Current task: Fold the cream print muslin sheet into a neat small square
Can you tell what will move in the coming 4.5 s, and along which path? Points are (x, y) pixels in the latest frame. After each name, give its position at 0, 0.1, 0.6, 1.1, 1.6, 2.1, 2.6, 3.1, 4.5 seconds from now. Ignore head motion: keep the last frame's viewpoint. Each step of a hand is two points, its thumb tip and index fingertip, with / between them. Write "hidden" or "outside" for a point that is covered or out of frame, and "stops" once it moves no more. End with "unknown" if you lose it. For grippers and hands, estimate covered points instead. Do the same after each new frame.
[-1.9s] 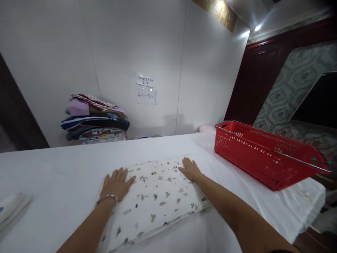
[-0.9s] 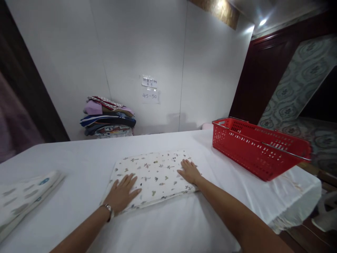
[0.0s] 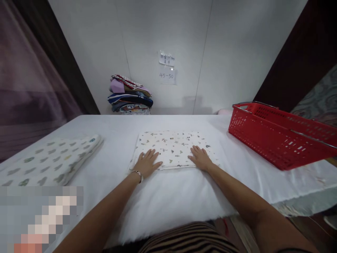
left hand: (161, 163)/(159, 153) (161, 163)/(159, 153) (161, 163)/(159, 153) (157, 162)/(155, 155) (150, 161)/(147, 155) stops
right hand: (189, 157)/(191, 149) (189, 157)/(191, 149) (169, 158)/(171, 148) (167, 162)/(169, 153) (160, 153)/(162, 144) (147, 142)/(152, 135) (139, 143)/(142, 137) (137, 147)/(138, 141) unknown

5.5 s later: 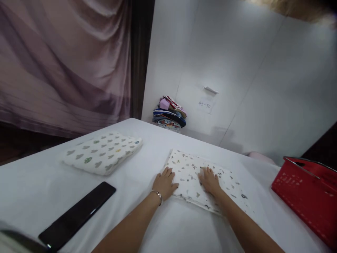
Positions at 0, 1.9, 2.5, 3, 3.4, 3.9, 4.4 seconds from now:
cream print muslin sheet: (201, 180) (186, 181) (188, 182) (191, 182) (195, 182) (221, 186) (225, 185)
left hand: (177, 182)/(175, 173) (167, 175)/(161, 175) (165, 176)/(162, 178) (168, 177)/(164, 177) (170, 176)/(168, 174) (211, 180)/(206, 177) (249, 207)/(240, 198)
right hand: (198, 175)/(202, 169) (177, 153)/(171, 150) (178, 154)/(174, 152) (182, 152)/(178, 151) (185, 154)/(183, 153) (210, 152)/(208, 151) (241, 171)/(237, 169)

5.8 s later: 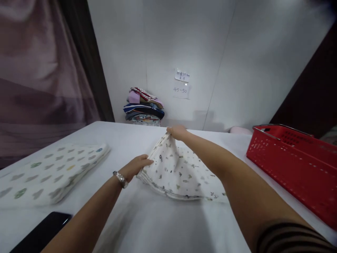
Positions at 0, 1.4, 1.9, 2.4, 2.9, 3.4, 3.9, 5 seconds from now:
cream print muslin sheet: (180, 171) (181, 175) (179, 175) (182, 158) (185, 145) (182, 184) (179, 183) (178, 182)
left hand: (154, 161)/(151, 164) (154, 145)/(151, 148) (158, 145)/(155, 143) unknown
right hand: (172, 134)/(169, 133) (209, 154)/(209, 153) (211, 155)/(207, 153) (219, 139)/(217, 138) (240, 160)/(234, 159) (243, 214)/(233, 211) (202, 197)/(197, 181) (172, 186)/(175, 173)

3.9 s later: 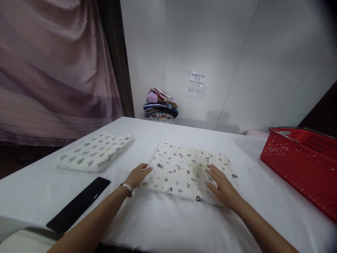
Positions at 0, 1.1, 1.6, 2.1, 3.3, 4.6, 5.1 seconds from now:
cream print muslin sheet: (190, 171) (188, 170) (194, 169) (214, 175) (218, 177) (192, 168) (192, 167)
left hand: (150, 169)/(148, 166) (155, 164)/(153, 166) (168, 148)/(171, 155) (234, 173)/(228, 168) (210, 172)/(206, 163) (183, 152)/(182, 147) (174, 162)/(166, 156)
right hand: (209, 183)/(206, 170) (183, 173)/(186, 164) (185, 170)/(187, 161) (236, 165)/(224, 163) (232, 170)/(233, 169) (215, 174)/(220, 166) (217, 157)/(216, 161)

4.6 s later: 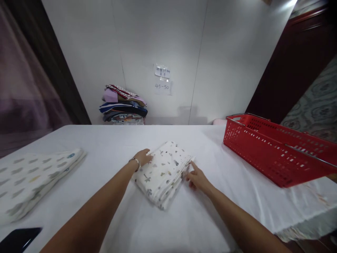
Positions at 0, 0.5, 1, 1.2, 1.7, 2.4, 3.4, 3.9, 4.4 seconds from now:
cream print muslin sheet: (165, 171) (164, 170) (159, 174) (159, 175) (159, 177) (160, 178) (156, 176) stops
left hand: (153, 157)/(152, 151) (143, 171)/(133, 166) (142, 159)/(141, 153) (167, 178)/(168, 173) (185, 189)/(184, 186) (188, 191)/(187, 194) (184, 195)/(185, 191) (182, 201)/(186, 197) (185, 195)/(189, 189)
right hand: (187, 171)/(192, 161) (188, 153)/(188, 156) (198, 176)/(200, 183) (194, 170)/(195, 174) (192, 173)/(194, 178) (193, 182)/(194, 184) (187, 160)/(183, 153) (185, 157)/(181, 154) (190, 156)/(188, 151)

